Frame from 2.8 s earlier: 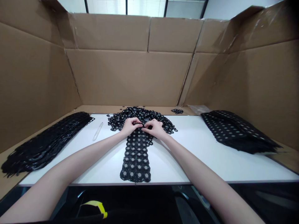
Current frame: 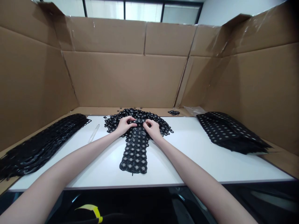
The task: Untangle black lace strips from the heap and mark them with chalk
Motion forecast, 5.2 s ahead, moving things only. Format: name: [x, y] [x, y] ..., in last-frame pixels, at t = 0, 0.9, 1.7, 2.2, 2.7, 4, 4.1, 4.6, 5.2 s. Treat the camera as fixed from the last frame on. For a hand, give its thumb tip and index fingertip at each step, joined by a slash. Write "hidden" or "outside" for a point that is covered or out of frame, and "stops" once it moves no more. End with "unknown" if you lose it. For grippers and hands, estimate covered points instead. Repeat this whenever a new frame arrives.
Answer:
left hand: [137, 124]/[136, 122] [137, 124]/[137, 121] [135, 121]/[136, 120] [134, 119]/[133, 120] [133, 118]/[133, 119] [132, 116]/[133, 118] [133, 117]/[133, 119] [124, 107]/[125, 111] [127, 111]/[131, 108]
right hand: [144, 123]/[145, 126] [145, 123]/[146, 126] [141, 124]/[144, 125] [139, 126]/[144, 128] [139, 127]/[140, 130] [136, 127]/[142, 130] [136, 128]/[142, 131] [137, 132]/[140, 133] [140, 124]/[143, 128]

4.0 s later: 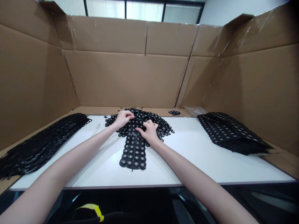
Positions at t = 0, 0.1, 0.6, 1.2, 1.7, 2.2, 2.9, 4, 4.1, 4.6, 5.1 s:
left hand: [133, 116]/[134, 118] [133, 116]/[134, 118] [125, 107]/[126, 111] [128, 111]/[132, 108] [142, 123]/[144, 118] [141, 123]/[142, 122] [144, 125]/[142, 125] [137, 109]/[134, 112] [126, 101]/[124, 104] [126, 104]/[128, 104] [141, 119]/[141, 121]
right hand: [136, 127]/[143, 130] [137, 128]/[142, 131] [138, 132]/[141, 133] [141, 124]/[144, 128] [142, 124]/[144, 127] [141, 126]/[143, 129] [141, 127]/[143, 130] [141, 129]/[143, 131] [141, 130]/[143, 131] [142, 124]/[148, 129] [142, 125]/[144, 129]

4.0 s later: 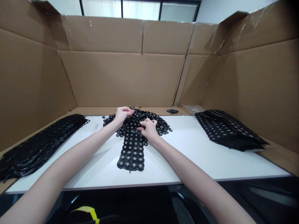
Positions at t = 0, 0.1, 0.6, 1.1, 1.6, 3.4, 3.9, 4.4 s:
left hand: [134, 109]/[131, 111] [123, 101]/[121, 104] [122, 104]/[125, 104] [138, 119]/[139, 121] [127, 111]/[128, 110] [139, 125]/[136, 126] [138, 125]/[137, 124] [136, 122]/[137, 119]
right hand: [139, 128]/[141, 131] [139, 130]/[140, 131] [140, 124]/[145, 128] [139, 125]/[142, 128] [141, 122]/[146, 127] [144, 121]/[149, 125] [144, 121]/[149, 125] [139, 125]/[144, 125]

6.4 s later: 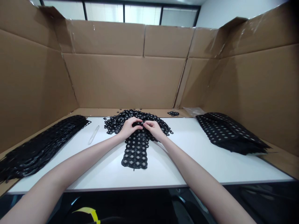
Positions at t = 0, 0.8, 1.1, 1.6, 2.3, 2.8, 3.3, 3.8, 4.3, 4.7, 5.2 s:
black lace strip with ring pattern: [136, 146] [137, 145] [137, 145] [137, 145] [137, 145] [140, 140] [139, 138] stops
left hand: [142, 127]/[143, 123] [142, 127]/[139, 126] [141, 125]/[139, 127] [142, 124]/[141, 123] [120, 110]/[120, 110] [138, 124]/[140, 118] [137, 125]/[138, 123] [138, 125]/[137, 124] [137, 123]/[139, 119] [136, 123]/[137, 123] [131, 115]/[130, 115]
right hand: [143, 124]/[145, 130] [140, 130]/[143, 129] [139, 128]/[144, 129] [138, 127]/[144, 130] [138, 128]/[142, 130] [147, 120]/[149, 124] [144, 121]/[148, 125] [143, 122]/[147, 126] [140, 127]/[148, 128] [140, 128]/[148, 129] [138, 130]/[146, 129]

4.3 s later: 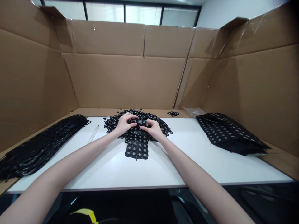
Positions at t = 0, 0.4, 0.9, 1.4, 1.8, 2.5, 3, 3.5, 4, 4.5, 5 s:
left hand: [137, 123]/[138, 119] [136, 123]/[137, 123] [131, 115]/[130, 115] [127, 113]/[129, 112] [143, 125]/[143, 121] [142, 126]/[138, 124] [141, 125]/[140, 123] [140, 123]/[140, 124] [139, 122]/[140, 125] [139, 121]/[139, 123] [134, 112]/[133, 116]
right hand: [140, 127]/[148, 128] [139, 128]/[147, 129] [137, 130]/[145, 129] [139, 127]/[144, 128] [142, 123]/[143, 126] [139, 129]/[142, 127] [140, 128]/[142, 127] [140, 128]/[143, 128] [138, 128]/[142, 130] [137, 127]/[141, 129] [136, 129]/[140, 131]

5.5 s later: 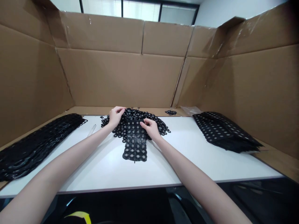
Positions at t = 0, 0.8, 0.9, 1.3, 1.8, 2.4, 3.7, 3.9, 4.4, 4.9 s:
black lace strip with ring pattern: [135, 140] [143, 137] stops
left hand: [125, 110]/[127, 110] [139, 125]/[138, 123] [138, 125]/[138, 124] [137, 126]/[137, 125] [137, 125]/[137, 126] [138, 123]/[138, 123] [130, 113]/[130, 113] [124, 108]/[124, 108] [133, 115]/[135, 110] [141, 125]/[141, 122]
right hand: [140, 122]/[146, 126] [145, 118]/[150, 124] [143, 119]/[149, 125] [141, 122]/[147, 125] [139, 123]/[146, 125] [139, 126]/[142, 125] [136, 127]/[141, 127] [136, 129]/[140, 127] [142, 125]/[145, 122] [142, 124]/[142, 123]

